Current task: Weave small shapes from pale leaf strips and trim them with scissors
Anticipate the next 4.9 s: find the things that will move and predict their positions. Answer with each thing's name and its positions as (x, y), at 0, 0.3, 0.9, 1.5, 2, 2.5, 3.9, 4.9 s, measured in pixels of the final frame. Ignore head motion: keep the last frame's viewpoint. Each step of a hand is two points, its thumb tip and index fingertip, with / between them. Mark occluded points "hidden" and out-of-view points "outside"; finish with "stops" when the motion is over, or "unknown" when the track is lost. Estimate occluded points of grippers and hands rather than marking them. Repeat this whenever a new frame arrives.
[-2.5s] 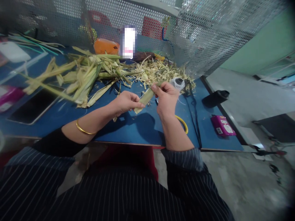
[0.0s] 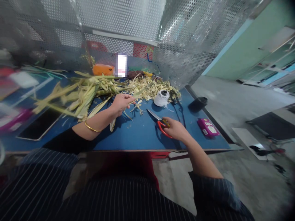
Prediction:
wide pale leaf strip: (137, 96) (140, 90) (142, 90) (135, 102) (125, 99) (132, 105) (133, 105) (134, 108)
scissors with red and yellow handles: (160, 122) (165, 116) (158, 100) (157, 117) (156, 119) stops
left hand: (137, 98)/(135, 101) (141, 92)/(139, 95) (146, 91)/(144, 93) (141, 102)/(140, 101) (128, 98)/(123, 99) (131, 107)/(132, 109) (137, 109)/(134, 110) (136, 107)/(134, 111)
right hand: (165, 129)/(162, 118) (162, 121)/(160, 113) (152, 103)/(152, 103) (159, 120)/(162, 116) (126, 104)/(129, 107) (132, 104)/(136, 104) (138, 99)/(137, 102) (137, 101)/(140, 103)

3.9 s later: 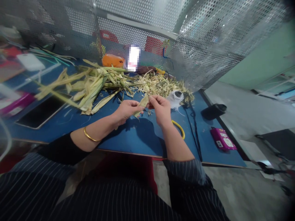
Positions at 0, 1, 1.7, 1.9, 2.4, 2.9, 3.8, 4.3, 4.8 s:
wide pale leaf strip: (143, 103) (143, 106) (140, 97) (141, 97) (138, 96) (136, 100) (147, 104) (142, 107) (147, 107)
thin pale leaf sliver: hidden hidden hidden hidden (146, 100) (208, 92) hidden hidden hidden
left hand: (146, 108)/(144, 109) (146, 106)/(144, 110) (141, 100)/(138, 105) (141, 100)/(139, 105) (141, 99)/(136, 103) (139, 99)/(135, 103) (147, 108)/(145, 111) (146, 104)/(142, 108) (146, 112)/(145, 112)
right hand: (149, 97)/(148, 100) (148, 99)/(150, 102) (137, 105)/(141, 109) (138, 105)/(142, 109) (145, 105)/(149, 108) (193, 94)/(183, 94) (152, 97)/(154, 98) (146, 102)/(147, 103) (152, 97)/(152, 100)

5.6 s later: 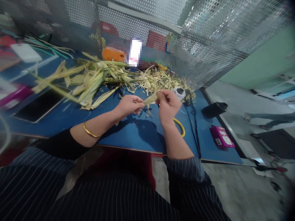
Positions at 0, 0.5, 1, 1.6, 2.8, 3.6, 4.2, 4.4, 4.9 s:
wide pale leaf strip: (151, 99) (145, 92) (144, 93) (145, 100) (142, 91) (141, 94) (144, 99) (143, 100) (141, 95)
left hand: (146, 106)/(144, 105) (144, 98)/(144, 99) (148, 96)/(143, 96) (148, 100)/(146, 99) (144, 99)/(141, 100) (149, 98)/(145, 101) (151, 101)/(146, 99) (152, 100)/(146, 101) (149, 98)/(143, 101)
right hand: (159, 92)/(158, 93) (145, 102)/(140, 103) (145, 99)/(145, 101) (146, 101)/(149, 98) (147, 98)/(145, 99) (146, 98)/(151, 94) (148, 99)/(152, 94) (147, 99)/(153, 94) (145, 97)/(150, 95)

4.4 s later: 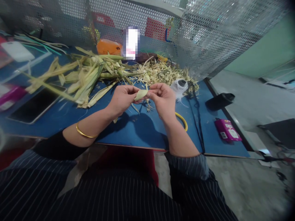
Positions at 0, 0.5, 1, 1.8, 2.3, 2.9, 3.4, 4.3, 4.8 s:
wide pale leaf strip: (141, 95) (139, 89) (135, 88) (144, 91) (140, 93) (139, 89) (142, 93) (144, 95) (138, 88)
left hand: (150, 94)/(145, 96) (147, 93)/(141, 96) (143, 94)/(140, 93) (147, 91)/(143, 94) (147, 93)/(143, 96) (141, 92)/(139, 94) (144, 93)/(142, 94) (149, 97)/(144, 95) (142, 92)/(140, 94)
right hand: (146, 93)/(151, 88) (143, 92)/(148, 90) (144, 93)/(147, 91) (146, 91)/(147, 94) (145, 92)/(150, 93) (145, 93)/(144, 93) (145, 93)/(146, 96) (146, 93)/(149, 93) (144, 90)/(148, 90)

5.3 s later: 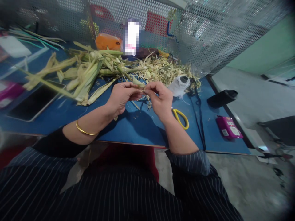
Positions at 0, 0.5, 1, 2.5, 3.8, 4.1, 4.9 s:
wide pale leaf strip: (139, 85) (145, 86) (141, 86) (143, 85) (144, 88) (143, 85) (145, 88)
right hand: (147, 90)/(146, 92) (147, 86)/(152, 85) (146, 87)/(149, 88) (147, 86)/(149, 86) (146, 87)/(151, 86) (147, 89)/(147, 91) (145, 89)/(148, 92)

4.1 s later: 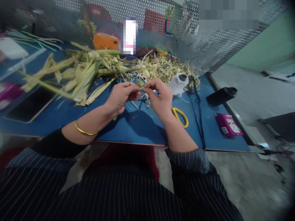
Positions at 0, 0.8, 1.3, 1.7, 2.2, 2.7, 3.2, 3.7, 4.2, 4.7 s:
right hand: (145, 88)/(145, 90) (143, 88)/(146, 91) (144, 87)/(150, 83) (144, 88)/(143, 89) (144, 89)/(145, 91) (145, 87)/(149, 87) (146, 87)/(150, 82) (146, 88)/(144, 90) (147, 87)/(147, 87) (145, 89)/(143, 88)

